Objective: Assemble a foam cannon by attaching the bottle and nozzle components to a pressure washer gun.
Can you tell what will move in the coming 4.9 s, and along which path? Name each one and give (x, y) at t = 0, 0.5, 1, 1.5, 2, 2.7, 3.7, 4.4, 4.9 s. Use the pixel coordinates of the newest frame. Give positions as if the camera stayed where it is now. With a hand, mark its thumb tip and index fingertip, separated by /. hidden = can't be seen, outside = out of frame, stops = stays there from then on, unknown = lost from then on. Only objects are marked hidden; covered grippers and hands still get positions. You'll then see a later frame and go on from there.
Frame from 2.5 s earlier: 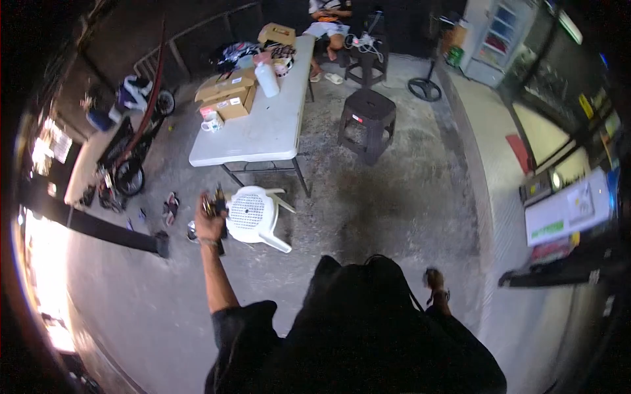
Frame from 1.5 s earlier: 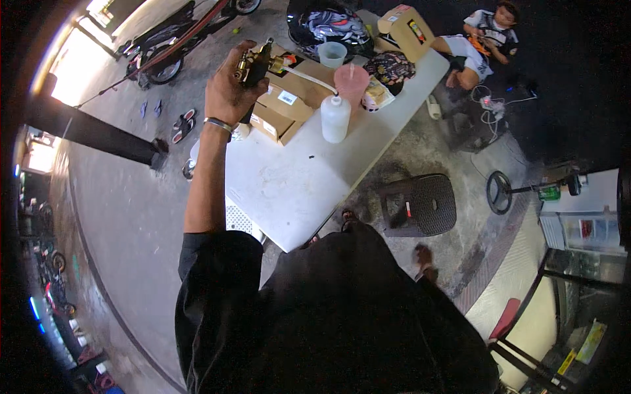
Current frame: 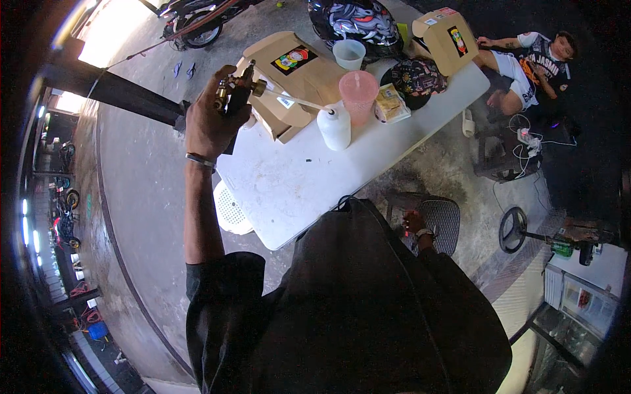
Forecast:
white plastic foam cannon bottle: (334, 129) (341, 127) (286, 171) (221, 309) (199, 355) (148, 340) (114, 322) (96, 301) (89, 294)
brass and black foam cannon head with tube: (240, 95) (317, 113) (229, 198) (207, 313) (192, 359) (149, 347) (113, 324) (97, 305) (88, 297)
brass and black foam cannon head with tube: (330, 112) (336, 101) (286, 179) (193, 334) (167, 366) (129, 343) (100, 322) (88, 305) (81, 297)
left hand: (246, 105)/(233, 69) (328, 130)/(339, 108) (251, 196)/(215, 171) (240, 316)/(207, 305) (210, 357)/(191, 353) (153, 339)/(147, 342) (116, 320)/(113, 322) (98, 301)/(97, 302) (90, 293)/(88, 292)
right hand: (405, 215)/(405, 217) (328, 140)/(353, 113) (282, 187)/(291, 147) (220, 334)/(195, 318) (183, 364)/(180, 361) (137, 343)/(134, 341) (108, 322)/(107, 321) (91, 302)/(89, 301) (85, 295)/(83, 295)

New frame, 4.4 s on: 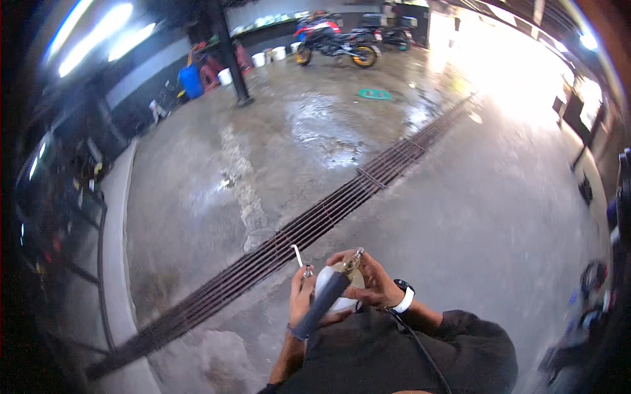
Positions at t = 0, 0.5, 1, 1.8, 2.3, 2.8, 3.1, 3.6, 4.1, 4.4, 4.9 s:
white plastic foam cannon bottle: (337, 291) (299, 140) (294, 77) (296, 61) (278, 53) (275, 41) (275, 38) (272, 36) (270, 33) stops
brass and black foam cannon head with tube: (308, 274) (288, 163) (281, 108) (277, 67) (261, 66) (264, 56) (264, 51) stops
brass and black foam cannon head with tube: (333, 288) (288, 120) (299, 65) (303, 48) (278, 46) (279, 36) (275, 34) (275, 32) (270, 31) stops
left hand: (348, 313)/(326, 278) (305, 161)/(301, 139) (286, 85)/(280, 81) (272, 50)/(272, 51) (260, 50)/(258, 52) (264, 43)/(263, 43) stops
right hand: (345, 294)/(338, 258) (299, 133)/(294, 116) (303, 67)/(300, 70) (307, 47)/(303, 51) (282, 45)/(279, 49) (280, 37)/(276, 39) (276, 34)/(273, 37) (275, 32)/(273, 35) (271, 30)/(269, 33) stops

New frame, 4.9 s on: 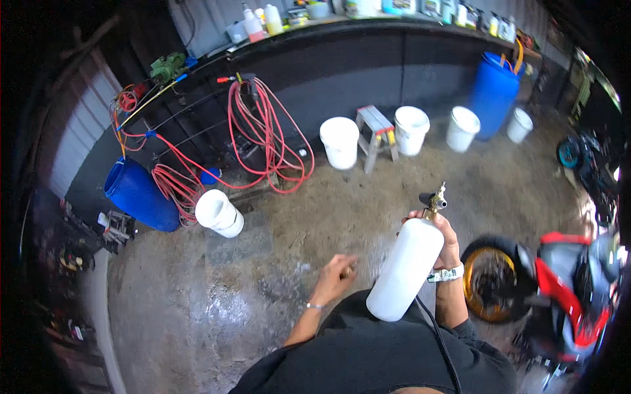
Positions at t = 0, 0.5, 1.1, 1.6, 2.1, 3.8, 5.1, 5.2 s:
white plastic foam cannon bottle: (404, 269) (352, 110) (343, 16) (311, 8) (320, 4) (325, 14) stops
brass and black foam cannon head with tube: (346, 272) (298, 127) (299, 26) (292, 35) stops
brass and black foam cannon head with tube: (434, 201) (367, 78) outside hidden hidden outside (285, 43) (287, 42)
left hand: (353, 273)/(351, 257) (302, 128)/(303, 119) (302, 29)/(304, 26) (311, 9)/(313, 7) outside/(327, 0) (333, 21)/(319, 14) (181, 9)/(172, 7) (180, 6)/(169, 3)
right hand: (435, 220)/(415, 219) (370, 79)/(358, 85) outside outside outside outside (272, 39)/(283, 41) (274, 41)/(285, 41)

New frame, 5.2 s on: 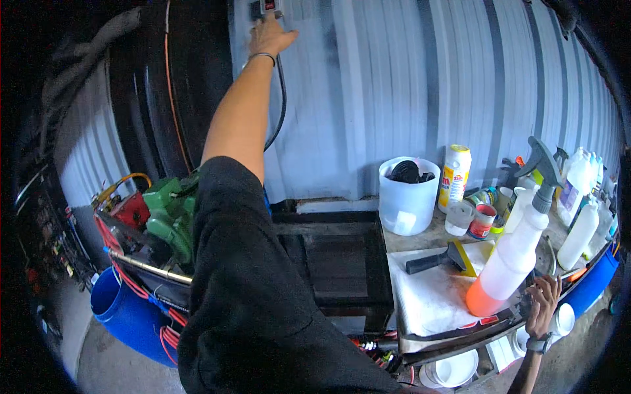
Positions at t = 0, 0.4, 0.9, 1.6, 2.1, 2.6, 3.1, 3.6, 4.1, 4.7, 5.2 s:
brass and black foam cannon head with tube: (532, 290) (528, 306) (537, 282) (537, 282) (537, 282) (537, 282) (537, 282) (508, 258) (595, 298) hidden hidden
black pressure washer gun: hidden hidden (397, 366) outside outside hidden hidden hidden hidden hidden hidden
red pressure washer nozzle: (349, 342) (349, 342) (349, 342) outside outside outside hidden hidden hidden hidden hidden
left hand: (295, 32)/(271, 12) (278, 21)/(271, 2) unknown
right hand: (535, 301)/(536, 292) (509, 333)/(533, 311) (404, 372)/(423, 358) outside unknown

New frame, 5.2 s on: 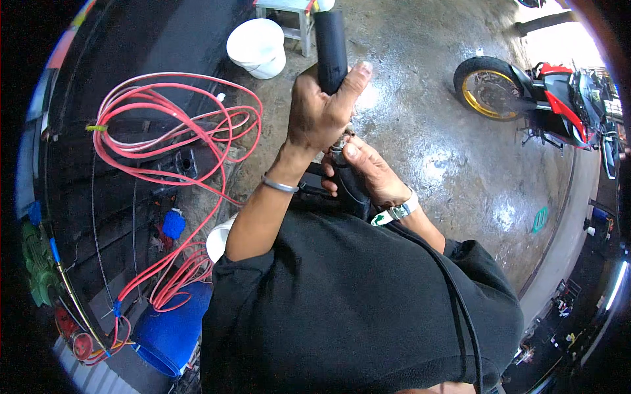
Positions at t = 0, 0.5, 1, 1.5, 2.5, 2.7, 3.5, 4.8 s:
brass and black foam cannon head with tube: (334, 79) (385, 83) (392, 92) (372, 61) (301, 63) (302, 64) (308, 71) (305, 68)
black pressure washer gun: (349, 187) (413, 175) (420, 173) (415, 152) (365, 102) (367, 103) (372, 115) (369, 111)
left hand: (365, 74)/(352, 94) (417, 86)/(395, 85) (421, 97)/(395, 95) (402, 50)/(388, 66) (290, 54)/(305, 60) (292, 54)/(307, 61) (294, 63)/(305, 61) (300, 50)/(302, 57)
right hand: (350, 145)/(333, 148) (415, 139)/(393, 139) (423, 139)/(396, 146) (427, 129)/(391, 120) (366, 116)/(371, 90) (368, 118)/(374, 91) (371, 131)/(376, 102) (367, 131)/(373, 101)

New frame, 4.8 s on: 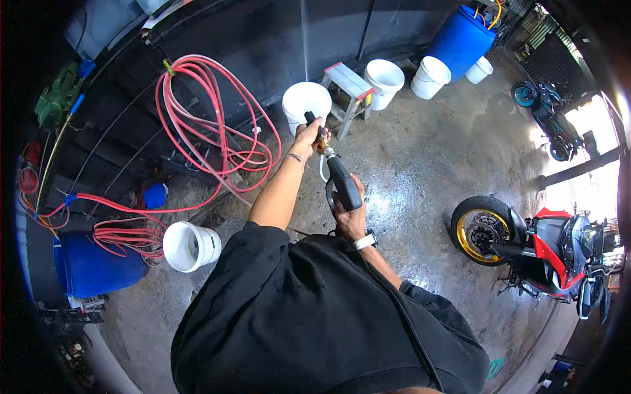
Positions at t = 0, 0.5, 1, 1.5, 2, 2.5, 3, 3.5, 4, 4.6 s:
brass and black foam cannon head with tube: (317, 131) (314, 132) (319, 127) (327, 123) (328, 122) (337, 115) (335, 97) (310, 89) (311, 83) (295, 59)
black pressure washer gun: (342, 183) (337, 181) (345, 177) (356, 172) (358, 170) (369, 161) (364, 145) (334, 133) (331, 123) (310, 100)
left hand: (323, 117)/(322, 124) (318, 122)/(317, 128) (323, 115)/(320, 120) (325, 114)/(332, 119) (328, 113)/(334, 120) (304, 123)/(311, 125) (338, 86)/(339, 94) (290, 38)/(294, 47) (297, 54)/(304, 62) (303, 52)/(306, 61)
right hand: (333, 198)/(349, 177) (329, 195)/(346, 173) (337, 191)/(351, 170) (346, 180)/(362, 164) (348, 177)/(363, 162) (363, 166)/(366, 171) (354, 152)/(367, 144) (325, 143)/(339, 128) (322, 129)/(329, 130) (300, 107)/(322, 95)

